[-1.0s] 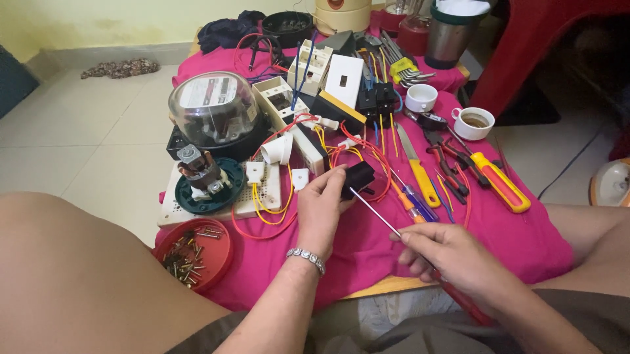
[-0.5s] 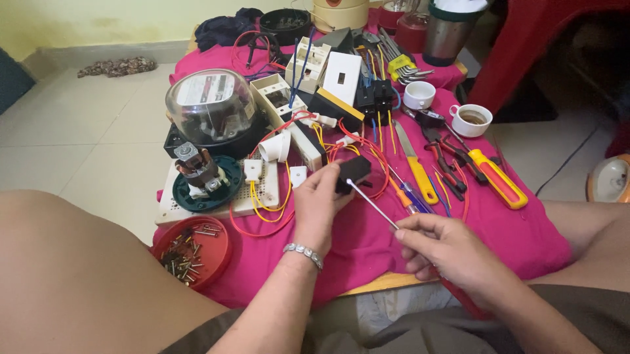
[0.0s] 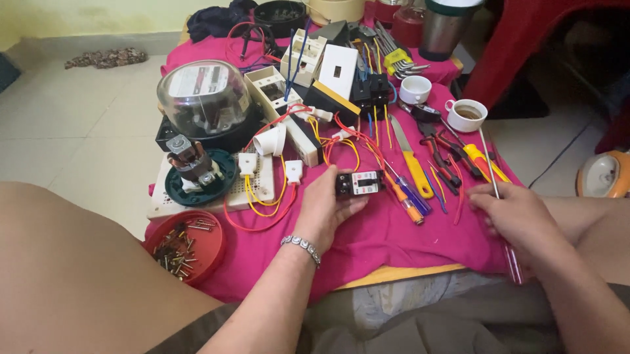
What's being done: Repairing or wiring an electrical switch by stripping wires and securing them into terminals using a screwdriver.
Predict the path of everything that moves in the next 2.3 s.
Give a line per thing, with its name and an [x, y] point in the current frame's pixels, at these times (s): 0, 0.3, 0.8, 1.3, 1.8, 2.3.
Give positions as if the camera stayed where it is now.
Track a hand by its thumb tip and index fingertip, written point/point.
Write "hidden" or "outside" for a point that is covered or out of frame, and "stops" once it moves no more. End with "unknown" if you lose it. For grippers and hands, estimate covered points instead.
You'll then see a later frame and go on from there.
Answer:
black circuit breaker switch: [358, 183] [361, 187] [365, 193] [359, 203] [354, 201] [385, 158]
long red-handled screwdriver: [499, 206] [471, 188] [465, 178] [412, 191] [391, 204] [430, 185]
short blue wire: [439, 199] [439, 199] [443, 196] [374, 195] [353, 172] [333, 150]
left hand: [334, 170]/[352, 173] [338, 174]/[354, 174] [342, 176]/[354, 178] [358, 168]/[357, 168] [301, 158]/[303, 159] [333, 161]/[334, 149]
right hand: [479, 197]/[467, 197] [448, 192]/[452, 194] [439, 184]/[439, 190] [376, 194]/[376, 196] [365, 231]/[368, 199] [416, 150]/[393, 156]

